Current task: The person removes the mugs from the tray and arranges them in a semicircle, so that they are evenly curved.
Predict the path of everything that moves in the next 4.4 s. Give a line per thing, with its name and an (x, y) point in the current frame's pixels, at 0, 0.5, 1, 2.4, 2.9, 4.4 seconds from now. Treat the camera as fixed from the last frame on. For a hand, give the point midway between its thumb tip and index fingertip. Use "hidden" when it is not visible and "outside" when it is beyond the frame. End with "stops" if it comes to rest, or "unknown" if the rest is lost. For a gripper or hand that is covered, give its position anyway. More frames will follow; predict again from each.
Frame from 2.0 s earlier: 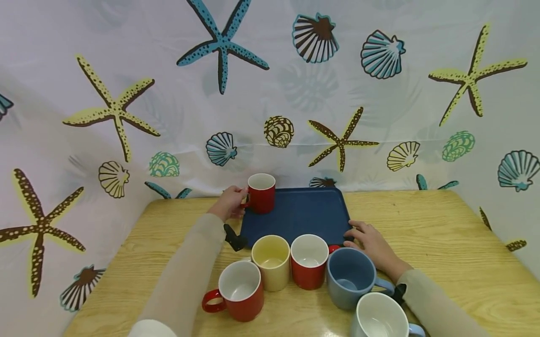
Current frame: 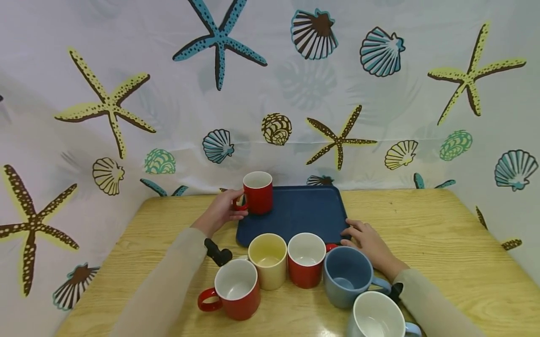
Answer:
red mug with white interior: (257, 193) (256, 196) (256, 197) (247, 210) (240, 220) (201, 252)
left hand: (232, 191) (229, 192) (227, 193) (213, 209) (207, 220) (169, 257)

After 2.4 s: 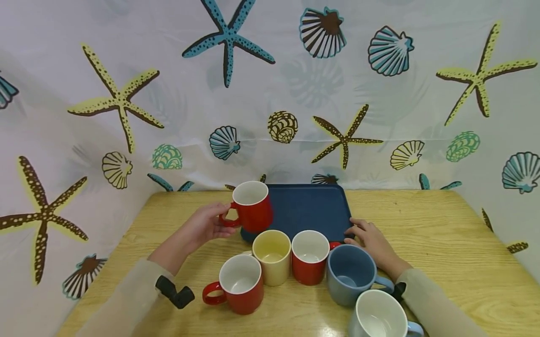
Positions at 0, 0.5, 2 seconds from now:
red mug with white interior: (252, 207) (245, 217) (207, 247)
left hand: (219, 205) (212, 216) (175, 251)

